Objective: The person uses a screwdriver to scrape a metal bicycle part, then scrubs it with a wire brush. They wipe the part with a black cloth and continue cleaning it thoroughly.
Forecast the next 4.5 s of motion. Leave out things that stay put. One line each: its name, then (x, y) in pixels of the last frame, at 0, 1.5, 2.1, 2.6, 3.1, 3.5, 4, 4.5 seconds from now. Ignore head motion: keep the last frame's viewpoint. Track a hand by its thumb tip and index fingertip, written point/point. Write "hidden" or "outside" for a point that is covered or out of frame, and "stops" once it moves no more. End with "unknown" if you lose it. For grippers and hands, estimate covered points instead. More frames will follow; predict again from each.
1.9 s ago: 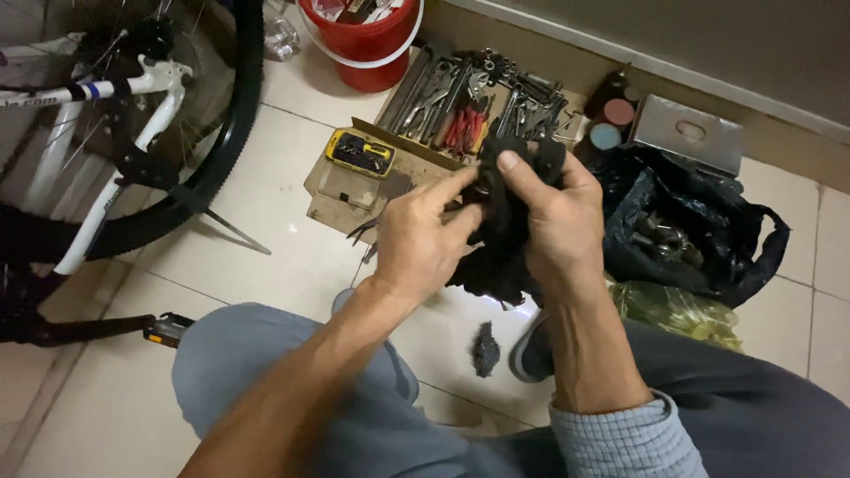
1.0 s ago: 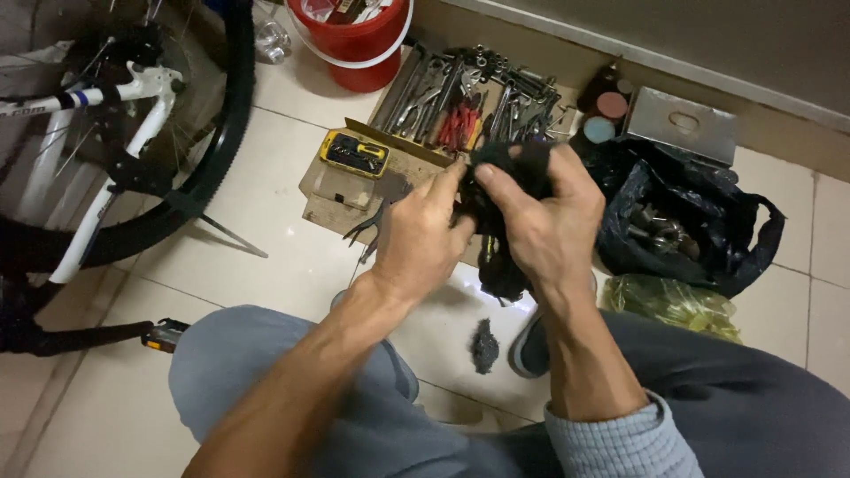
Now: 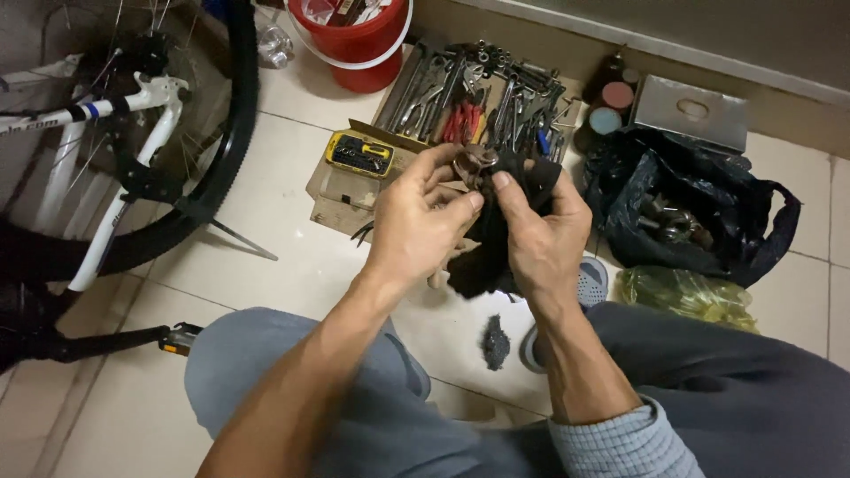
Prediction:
metal brake lever with tan handle: (467, 182) (452, 186) (438, 161) (422, 159) (433, 204) (426, 205) (430, 193) (464, 183)
small black rag: (499, 232) (491, 225) (460, 270) (454, 268) (455, 319) stops
larger black cloth: hidden (566, 242) (566, 242) (566, 242) (566, 242) (534, 239) (525, 237) (583, 195)
left hand: (474, 198)/(457, 146) (488, 168)/(470, 146) (457, 150)/(444, 136) (436, 147)/(424, 133) (418, 155)/(433, 155) (421, 168)/(419, 161) (417, 167)/(419, 152) (459, 135)/(453, 129)
right hand: (500, 174)/(508, 171) (462, 218)/(473, 217) (442, 266)/(451, 259) (435, 272)/(441, 253) (442, 303)/(454, 303) (526, 273)/(543, 290) (548, 251)/(552, 254) (654, 170)/(638, 153)

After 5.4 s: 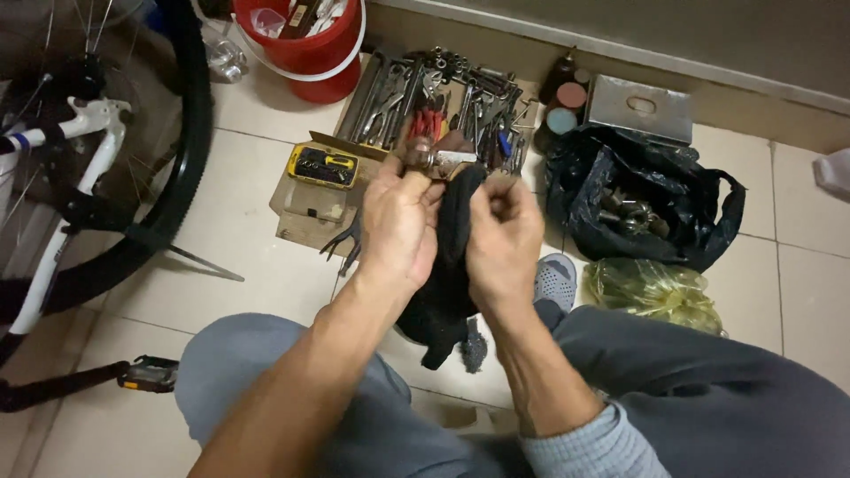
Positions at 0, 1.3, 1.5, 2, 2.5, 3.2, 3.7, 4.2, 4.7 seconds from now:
metal brake lever with tan handle: (445, 163) (452, 162) (454, 164) (436, 161) (440, 221) (465, 184) (463, 179) (483, 194) (490, 213)
larger black cloth: (452, 246) (459, 243) (461, 240) (452, 282) (465, 201) (476, 214) (483, 218) (486, 241) (488, 258)
left hand: (435, 164)/(423, 134) (436, 153)/(428, 133) (437, 149)/(433, 131) (400, 151)/(392, 120) (436, 177)/(441, 158) (449, 178)/(460, 171) (454, 177)/(462, 166) (490, 209)/(491, 177) (490, 224)/(493, 187)
right hand: (480, 182)/(481, 190) (466, 181)/(457, 203) (465, 193)/(458, 202) (488, 226)/(484, 231) (454, 191)/(463, 169) (474, 193)/(485, 175) (489, 190)/(493, 176) (513, 192)/(510, 191) (517, 180)/(508, 194)

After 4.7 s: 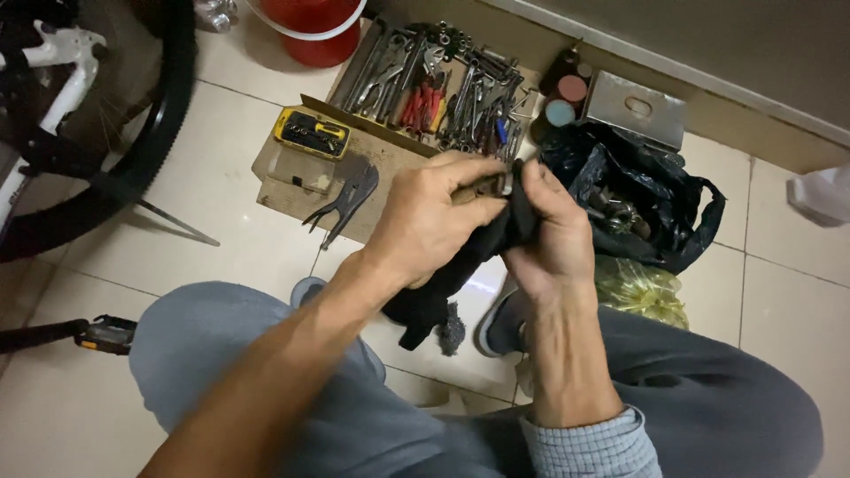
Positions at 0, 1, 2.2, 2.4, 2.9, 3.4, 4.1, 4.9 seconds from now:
metal brake lever with tan handle: (498, 189) (482, 226) (497, 193) (494, 217) hidden hidden (459, 257) hidden
larger black cloth: (494, 232) (532, 212) (505, 234) (522, 222) (509, 215) (483, 218) (493, 214) (516, 218)
left hand: (497, 199)/(504, 162) (507, 215)/(504, 176) (512, 192)/(517, 170) (528, 230)/(509, 184) (507, 212)/(503, 185) (495, 183)/(483, 168) (498, 188)/(494, 174) (463, 132)/(439, 151)
right hand: (529, 157)/(518, 170) (585, 160)/(558, 171) (527, 189)/(538, 192) (531, 195)/(540, 200) (521, 205)/(539, 194) (503, 199)/(515, 173) (501, 213)/(529, 173) (596, 201)/(573, 184)

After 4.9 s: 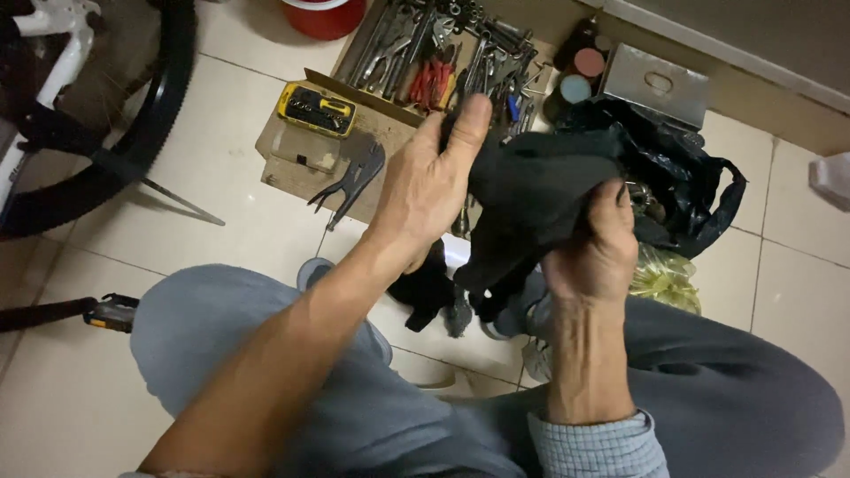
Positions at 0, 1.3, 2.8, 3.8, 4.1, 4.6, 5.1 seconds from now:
metal brake lever with tan handle: hidden (467, 200) (473, 187) (462, 172) (445, 163) (462, 174) (422, 167)
larger black cloth: (531, 199) (535, 187) (532, 176) (521, 178) (555, 185) (567, 178) (550, 191)
left hand: (482, 104)/(452, 127) (514, 185)/(505, 167) (514, 174)/(503, 150) (500, 141)/(494, 125) (448, 114)/(453, 116) (465, 121)/(490, 137) (446, 123)/(448, 121)
right hand: (619, 182)/(595, 164) (556, 158)/(565, 157) (562, 140)/(569, 139) (518, 162)/(545, 170) (621, 150)/(630, 141) (596, 171)/(630, 148) (579, 166)/(600, 164)

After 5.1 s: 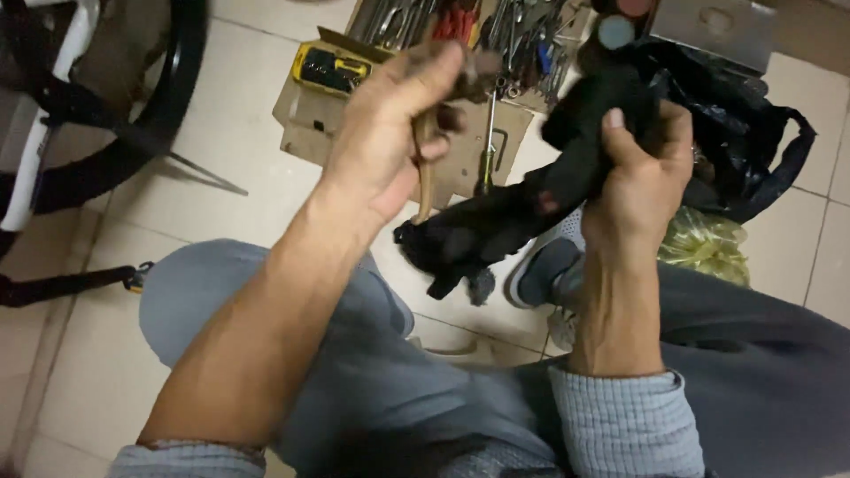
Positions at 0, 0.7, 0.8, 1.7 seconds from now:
metal brake lever with tan handle: (429, 119) (397, 140) (398, 135) (550, 31)
larger black cloth: (580, 146) (529, 189) stops
left hand: (454, 64)/(459, 64) (403, 98)/(395, 82) (400, 97)/(391, 80) (420, 133)/(407, 143)
right hand: (614, 114)/(640, 110) (428, 177)/(406, 177) (403, 176)/(397, 185) (553, 64)/(545, 82)

